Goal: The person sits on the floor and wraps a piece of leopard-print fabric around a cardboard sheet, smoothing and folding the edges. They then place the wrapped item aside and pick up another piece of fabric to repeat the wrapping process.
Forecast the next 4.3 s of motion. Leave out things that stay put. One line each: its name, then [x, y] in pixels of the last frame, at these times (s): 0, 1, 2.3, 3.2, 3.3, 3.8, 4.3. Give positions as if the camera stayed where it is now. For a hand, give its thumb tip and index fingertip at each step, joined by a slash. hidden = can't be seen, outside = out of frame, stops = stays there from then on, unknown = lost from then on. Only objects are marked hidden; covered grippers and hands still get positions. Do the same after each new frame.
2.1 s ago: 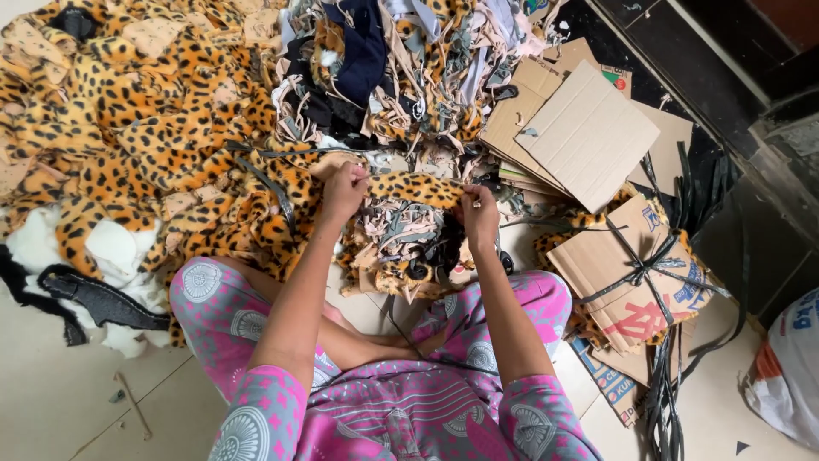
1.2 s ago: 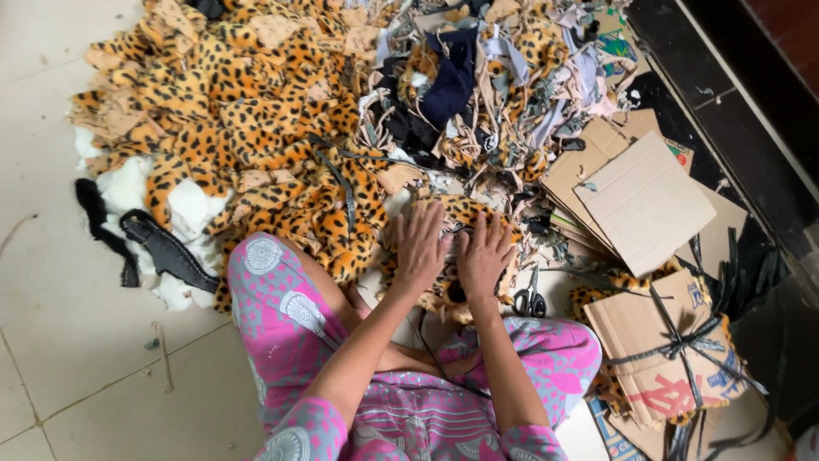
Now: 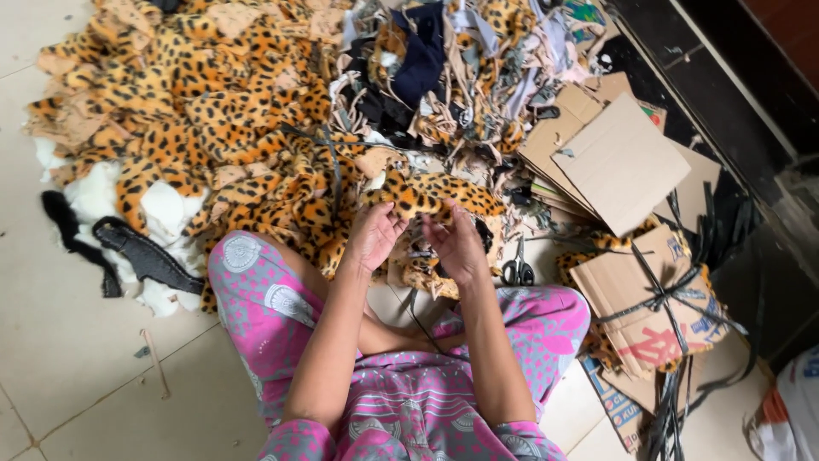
wide leopard-print fabric piece: [409, 197] [446, 236] [449, 215] [452, 214] [452, 214] hidden hidden
leopard-print fabric scrap: hidden hidden hidden [351, 160] [352, 159] [419, 176] [447, 229]
left hand: [395, 204]/[391, 199] [415, 222]/[403, 194] [405, 198]/[403, 181] [352, 162]/[355, 167] [359, 154]/[363, 159] [420, 177]/[412, 171] [425, 237]/[414, 205]
right hand: [452, 205]/[444, 203] [482, 242]/[499, 214] [495, 224]/[502, 205] [366, 168]/[367, 167] [367, 174]/[368, 173] [440, 191]/[443, 185] [474, 234]/[474, 228]

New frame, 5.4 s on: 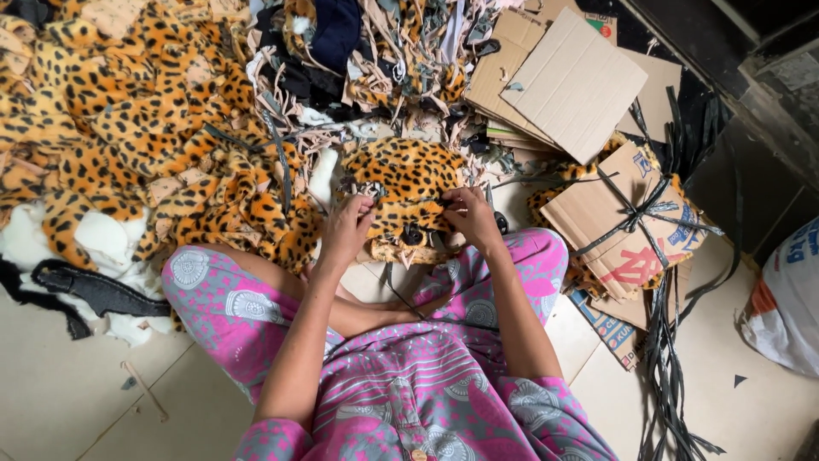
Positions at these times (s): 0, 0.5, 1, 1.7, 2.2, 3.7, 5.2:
leopard-print fabric scrap: [408, 215] [404, 216] [399, 199] [395, 198] [395, 198] hidden hidden
leopard-print fabric scrap: hidden hidden hidden hidden hidden [343, 199] [388, 235]
left hand: [373, 216]/[371, 205] [372, 216]/[377, 196] [365, 199]/[357, 181] [403, 208]/[394, 176] [392, 207]/[377, 175] [368, 195]/[366, 176] [370, 236]/[361, 231]
right hand: [445, 213]/[445, 196] [428, 210]/[430, 208] [428, 189]/[429, 176] [398, 208]/[396, 178] [396, 208]/[395, 176] [344, 157]/[341, 146] [412, 215]/[413, 200]

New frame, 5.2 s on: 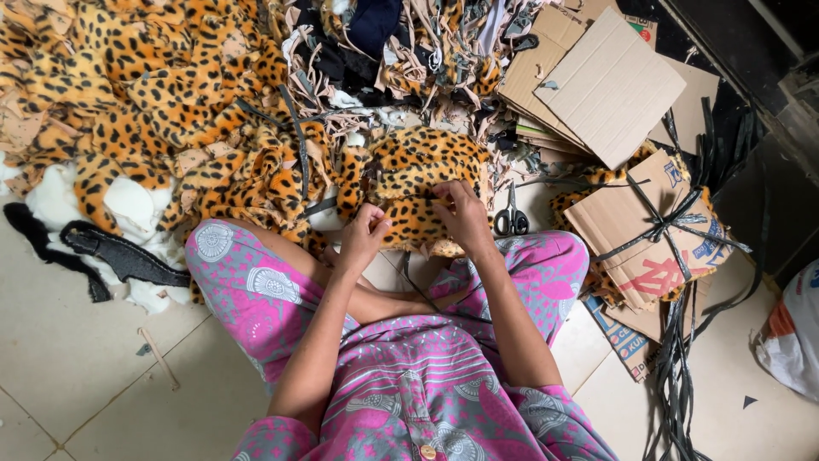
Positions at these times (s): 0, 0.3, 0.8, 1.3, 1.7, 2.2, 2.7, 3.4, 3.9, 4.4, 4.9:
leopard-print fabric scrap: [412, 223] [413, 224] [428, 225] [435, 224] [436, 222] [427, 221] [412, 229] [411, 236] stops
small leopard-print fabric strip: [349, 181] [349, 181] [349, 181] [349, 181] [349, 181] [349, 181] [349, 181] [348, 179] [379, 170] [427, 189] [412, 188]
left hand: [391, 223]/[383, 218] [392, 233]/[386, 223] [412, 237]/[402, 212] [437, 254]/[446, 240] [441, 243]/[446, 234] [447, 254]/[454, 238] [399, 229]/[386, 222] [351, 193]/[338, 191] [377, 197]/[363, 178] [401, 194]/[395, 177] [386, 216]/[380, 181]
right hand: [436, 205]/[438, 190] [439, 217]/[439, 200] [497, 235]/[499, 219] [470, 239]/[482, 202] [484, 227]/[485, 204] [481, 230]/[478, 202] [426, 228]/[430, 212] [393, 202]/[393, 199] [378, 176]/[378, 163] [450, 205]/[453, 191] [437, 186]/[438, 177]

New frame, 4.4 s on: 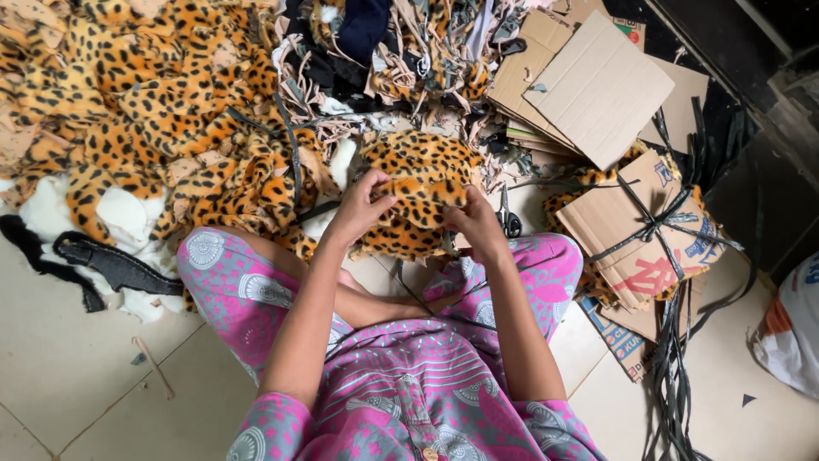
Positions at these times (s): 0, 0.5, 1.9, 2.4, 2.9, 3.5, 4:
small leopard-print fabric strip: [421, 193] [406, 193] [400, 177] hidden hidden hidden hidden
small leopard-print fabric scrap: hidden hidden [309, 167] [344, 171] [472, 196] [458, 226] [452, 224]
left hand: [395, 199]/[390, 183] [381, 221]/[374, 186] [328, 194]/[321, 184] [326, 167]/[327, 169] [469, 210]/[467, 190] [443, 230]/[442, 221] [453, 226]/[453, 196]
right hand: [445, 209]/[447, 195] [431, 190]/[432, 182] [364, 191]/[366, 172] [350, 181]/[342, 163] [478, 204]/[474, 190] [472, 228]/[480, 216] [466, 224]/[472, 217]

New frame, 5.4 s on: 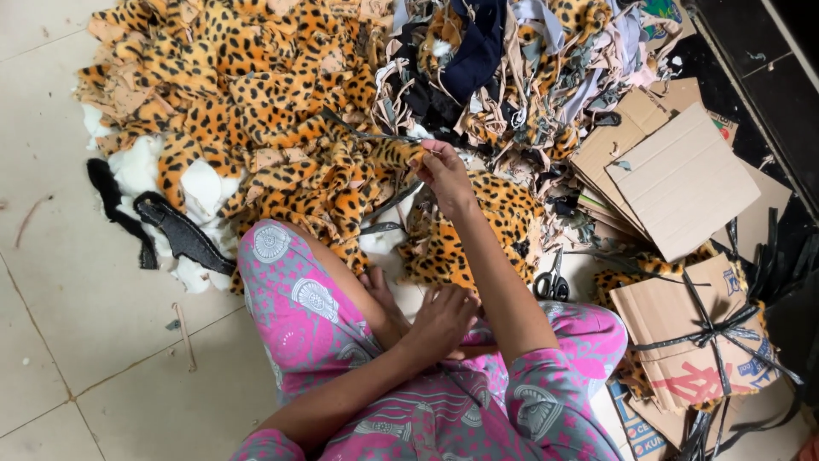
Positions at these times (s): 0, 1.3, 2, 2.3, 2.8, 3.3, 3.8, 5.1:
narrow leopard-print fabric scrap: [399, 156] [403, 187] [571, 236] [584, 244] [590, 223] [516, 191] [470, 180] [542, 216]
black-handled scissors: [553, 280] [553, 280] [551, 276] [559, 273] [591, 275] [542, 233] [489, 224] [564, 277]
left hand: [476, 316]/[473, 305] [404, 191]/[399, 185] [566, 249]/[575, 249] [586, 262]/[595, 263] [580, 237]/[597, 224] [516, 195]/[528, 169] [460, 202]/[478, 175] [545, 200]/[551, 191]
right hand: [425, 155]/[423, 146] [419, 227]/[416, 214] [558, 278]/[560, 275] [550, 277]/[559, 266] [584, 285]/[592, 256] [522, 241]/[517, 213] [486, 239]/[461, 228] [559, 280]/[576, 271]

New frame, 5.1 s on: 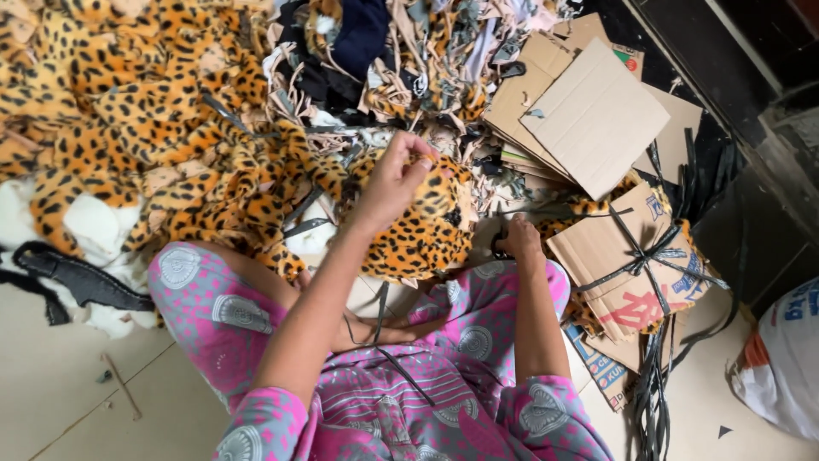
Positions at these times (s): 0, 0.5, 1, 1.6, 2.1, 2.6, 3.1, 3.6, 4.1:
narrow leopard-print fabric scrap: [433, 186] [467, 200] [459, 212] [454, 211] hidden hidden hidden hidden hidden
left hand: [435, 168]/[439, 158] [446, 209]/[443, 210] [454, 245]/[444, 235] [429, 207]/[426, 179] [425, 205]/[420, 177] [322, 171]/[306, 154] [354, 154]/[326, 122] [542, 138]/[536, 132] [545, 109]/[533, 88]
right hand: [501, 241]/[515, 228] [482, 194]/[474, 196] [459, 198]/[461, 190] [424, 204]/[434, 175] [422, 205]/[429, 176] [421, 205]/[429, 175] [430, 196]/[442, 164] [552, 151]/[563, 140] [591, 159]/[616, 150]

